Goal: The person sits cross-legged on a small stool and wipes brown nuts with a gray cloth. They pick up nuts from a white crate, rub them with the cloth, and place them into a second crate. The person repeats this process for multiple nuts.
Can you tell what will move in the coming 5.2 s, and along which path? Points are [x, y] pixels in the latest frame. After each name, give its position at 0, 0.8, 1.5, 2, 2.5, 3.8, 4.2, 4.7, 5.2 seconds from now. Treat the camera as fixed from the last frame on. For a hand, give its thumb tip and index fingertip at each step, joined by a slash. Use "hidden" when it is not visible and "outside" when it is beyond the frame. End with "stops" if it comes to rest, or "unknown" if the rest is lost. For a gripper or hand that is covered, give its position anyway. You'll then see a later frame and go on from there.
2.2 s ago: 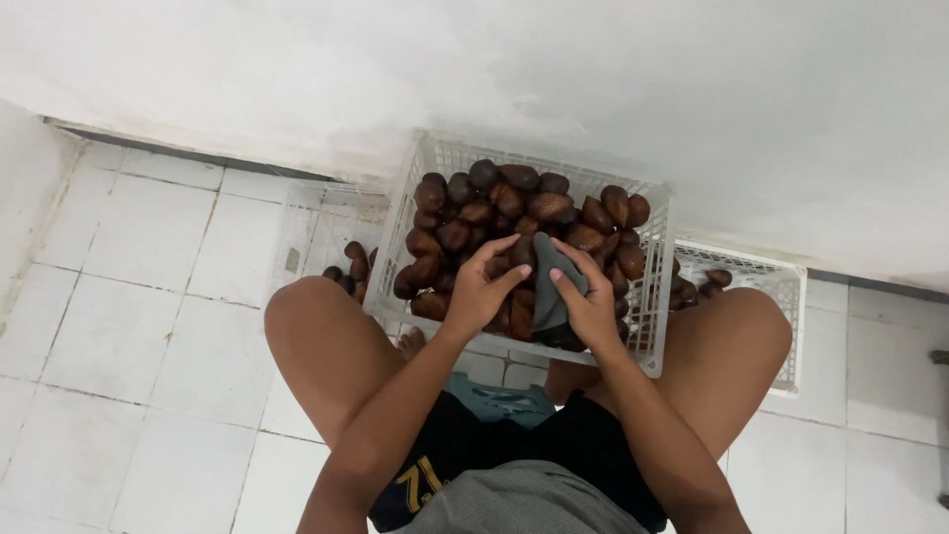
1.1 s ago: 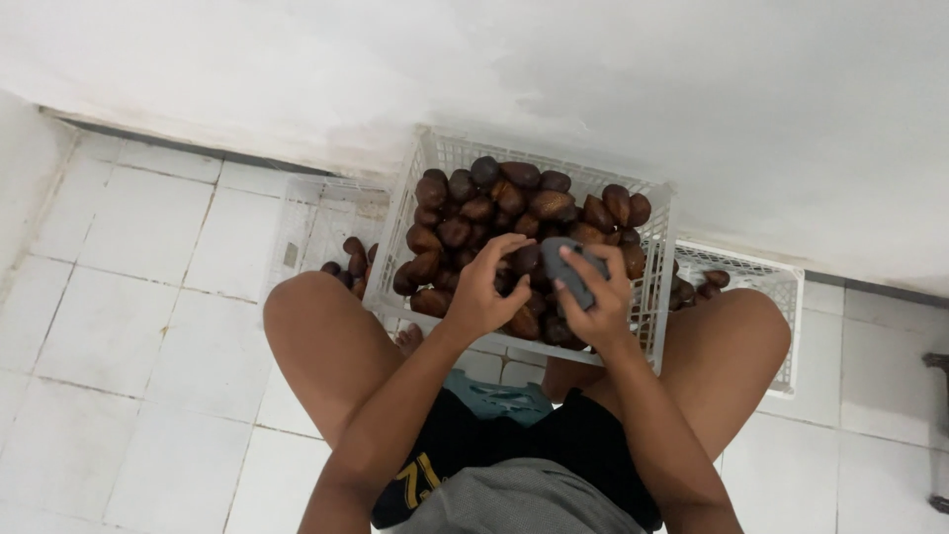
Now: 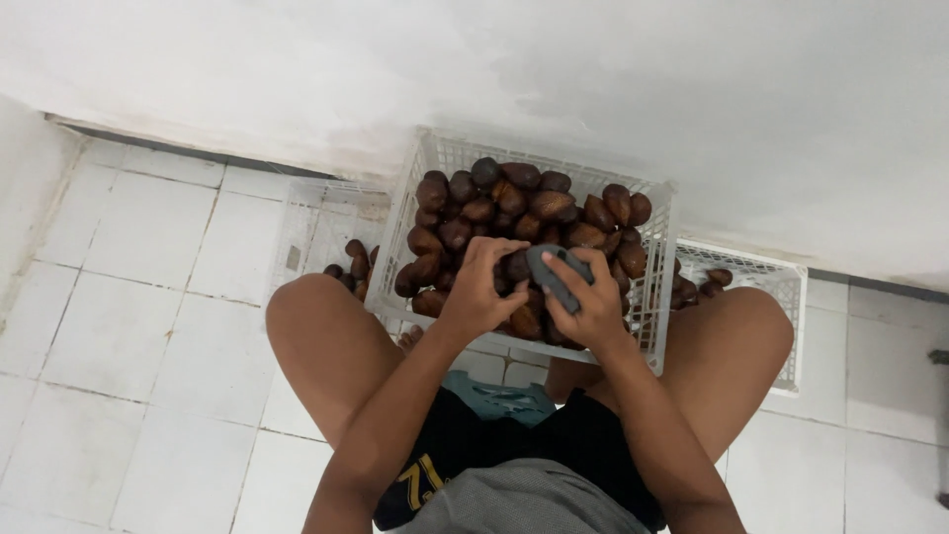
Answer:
left hand: [520, 282]/[514, 248] [522, 278]/[520, 248] [529, 276]/[529, 246] [519, 269]/[526, 238] [532, 266]/[521, 238] [536, 279]/[534, 246] [529, 275]/[528, 243] stops
right hand: [549, 279]/[543, 254] [554, 268]/[546, 245] [556, 268]/[553, 240] [549, 291]/[551, 261] [560, 262]/[559, 237] stops

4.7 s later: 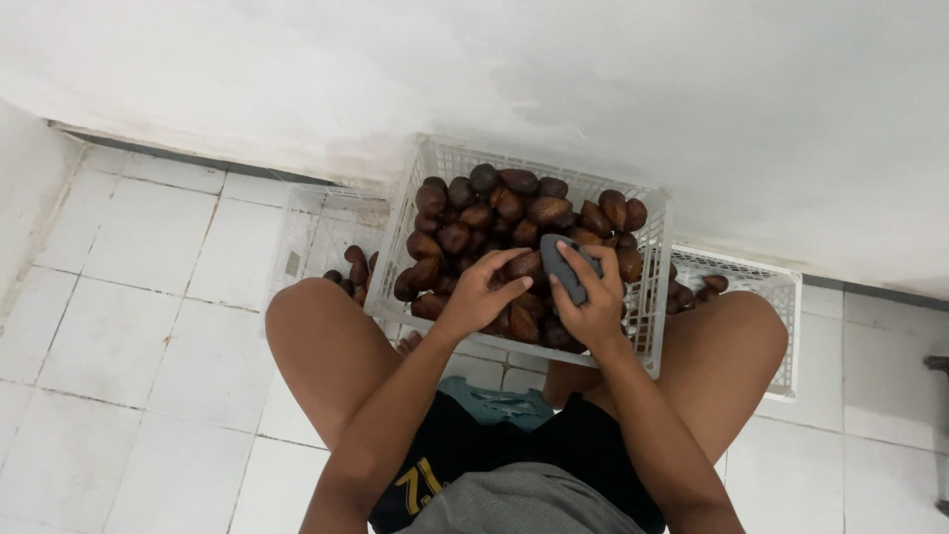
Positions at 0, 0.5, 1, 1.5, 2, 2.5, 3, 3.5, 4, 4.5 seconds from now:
gray cloth: [562, 266] [562, 265] [556, 276] [548, 282] [549, 276] [546, 276] [567, 272] [560, 272] [569, 266] [563, 291]
left hand: [531, 277]/[529, 250] [526, 272]/[525, 250] [523, 271]/[519, 246] [523, 273]/[526, 247] [523, 274]/[528, 245] [522, 276]/[528, 245] [515, 260]/[516, 245] [512, 259]/[525, 243] [514, 263]/[524, 251] [526, 267]/[529, 248]
right hand: [557, 270]/[560, 243] [555, 269]/[558, 242] [547, 285]/[551, 256] [542, 287]/[537, 262] [542, 283]/[538, 257] [542, 285]/[535, 259] [563, 271]/[568, 241] [558, 271]/[561, 242] [571, 258]/[577, 227] [551, 272]/[560, 241]

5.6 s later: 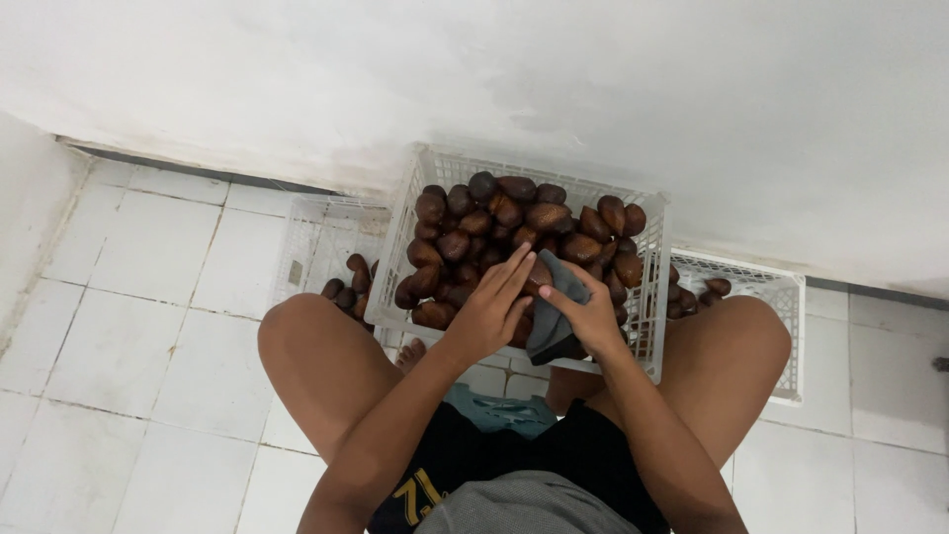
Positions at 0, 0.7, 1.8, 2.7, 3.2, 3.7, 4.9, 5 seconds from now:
gray cloth: [556, 307] [561, 310] [376, 383] [355, 353] [310, 324] [329, 302] [567, 283] [569, 282]
brown teardrop-shaped nut: [537, 274] [536, 273] [344, 358] hidden hidden hidden hidden hidden
left hand: [530, 295]/[534, 253] [502, 290]/[511, 279] [244, 284]/[240, 272] [258, 282]/[246, 261] [263, 275]/[253, 257] [297, 240]/[310, 253] [561, 280]/[568, 254] [564, 283]/[569, 256]
right hand: [536, 286]/[546, 260] [550, 281]/[548, 264] [347, 356]/[362, 358] [339, 338]/[365, 326] [278, 297]/[312, 290] [309, 276]/[317, 267] [566, 276]/[563, 257] [566, 276]/[567, 257]

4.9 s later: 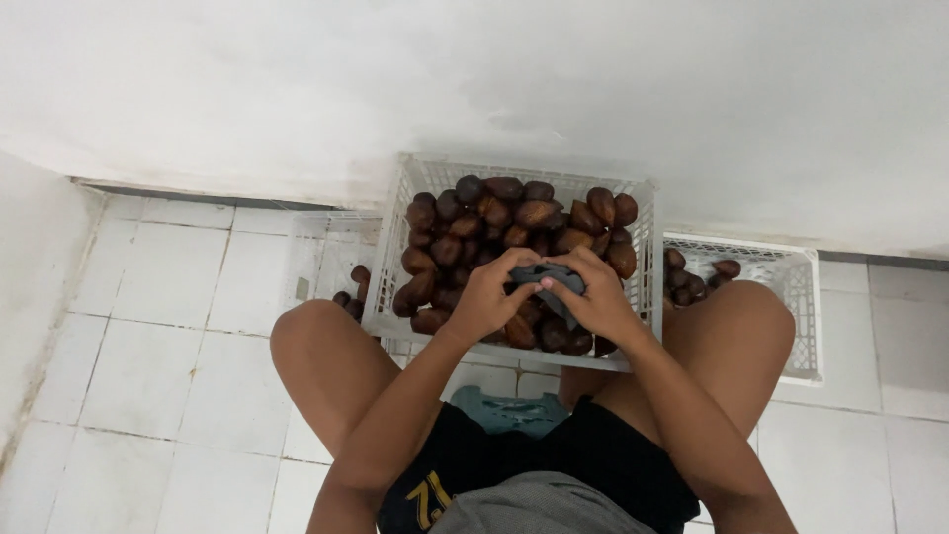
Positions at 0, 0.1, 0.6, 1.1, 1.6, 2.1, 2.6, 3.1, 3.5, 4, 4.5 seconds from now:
gray cloth: [547, 285] [549, 283] [555, 293] [561, 296] [619, 271] [615, 270] [606, 265] [581, 247] [555, 273] [555, 284] [582, 261]
brown teardrop-shaped nut: hidden hidden hidden hidden hidden hidden [502, 258] [525, 277] [513, 272] [515, 265] [507, 274]
left hand: [540, 283]/[545, 256] [543, 286]/[545, 258] [538, 293]/[546, 291] [532, 257]/[540, 255] [488, 240]/[497, 240] [467, 326]/[462, 293] [507, 273]/[508, 249] [523, 288]/[539, 255] [518, 282]/[530, 248] [511, 277]/[524, 245] [513, 277]/[524, 257]
right hand: [546, 278]/[542, 259] [546, 277]/[546, 258] [535, 304]/[544, 265] [547, 282]/[543, 258] [631, 230]/[628, 222] [629, 233]/[624, 225] [612, 255]/[619, 229] [573, 254]/[566, 231] [549, 283]/[538, 268] [545, 295]/[543, 278] [569, 265]/[572, 241]

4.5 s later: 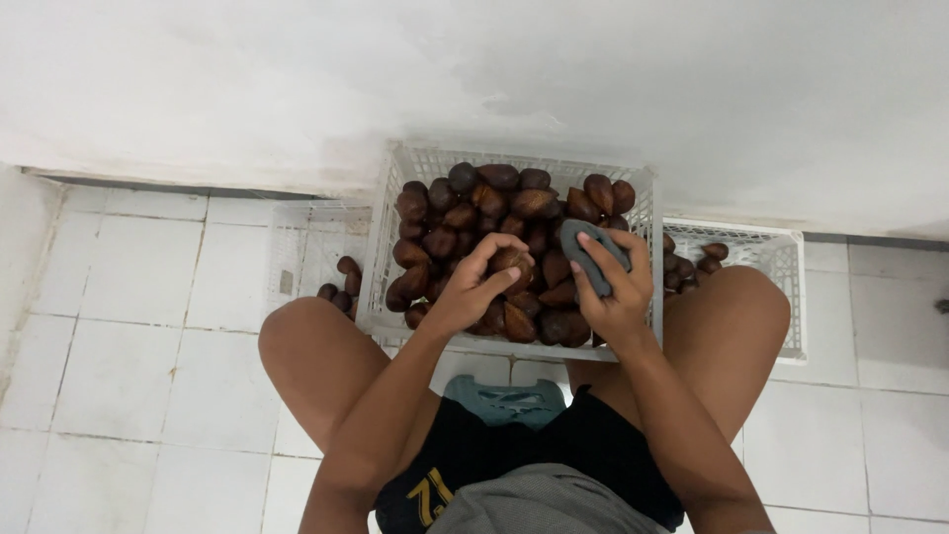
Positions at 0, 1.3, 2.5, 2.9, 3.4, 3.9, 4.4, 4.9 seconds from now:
gray cloth: [590, 252] [567, 272] [564, 282] stops
brown teardrop-shaped nut: [512, 267] [515, 244] [514, 249] stops
left hand: [518, 270]/[529, 248] [505, 241]/[512, 219] [507, 250]/[517, 216] [515, 258]/[517, 216] [513, 259]/[515, 222] [510, 259]/[515, 223] [514, 257]/[521, 221] [515, 263]/[519, 216]
right hand: [576, 257]/[580, 232] [557, 286]/[564, 256] [557, 287]/[546, 266] [553, 285]/[534, 267] [549, 286]/[532, 268] stops

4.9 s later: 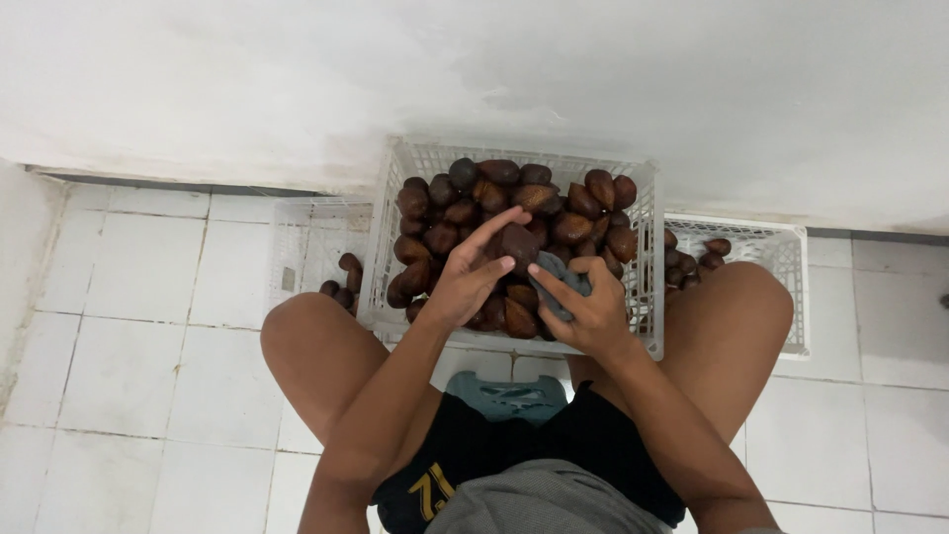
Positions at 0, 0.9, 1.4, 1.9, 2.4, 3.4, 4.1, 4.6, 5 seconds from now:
gray cloth: [558, 282] [566, 262] [556, 276] [588, 245] [557, 284] [590, 255] [566, 264] [567, 278] [583, 262]
brown teardrop-shaped nut: [517, 246] [528, 253] [534, 250] [553, 278] [533, 256] [517, 240] [518, 243] [529, 243] [532, 254]
left hand: [514, 259]/[517, 211] [531, 280]/[528, 228] [534, 279]/[536, 228] [549, 302]/[557, 252] [526, 277]/[539, 234] [510, 246]/[520, 218] [506, 248]/[509, 241] [522, 259]/[525, 223] [531, 270]/[533, 229]
right hand: [548, 288]/[529, 269] [561, 267]/[550, 248] [549, 280]/[541, 263] [592, 236]/[592, 209] [548, 291]/[541, 275] [582, 255]/[589, 228] [553, 269]/[550, 243] [554, 285]/[551, 267] [573, 266]/[578, 238]

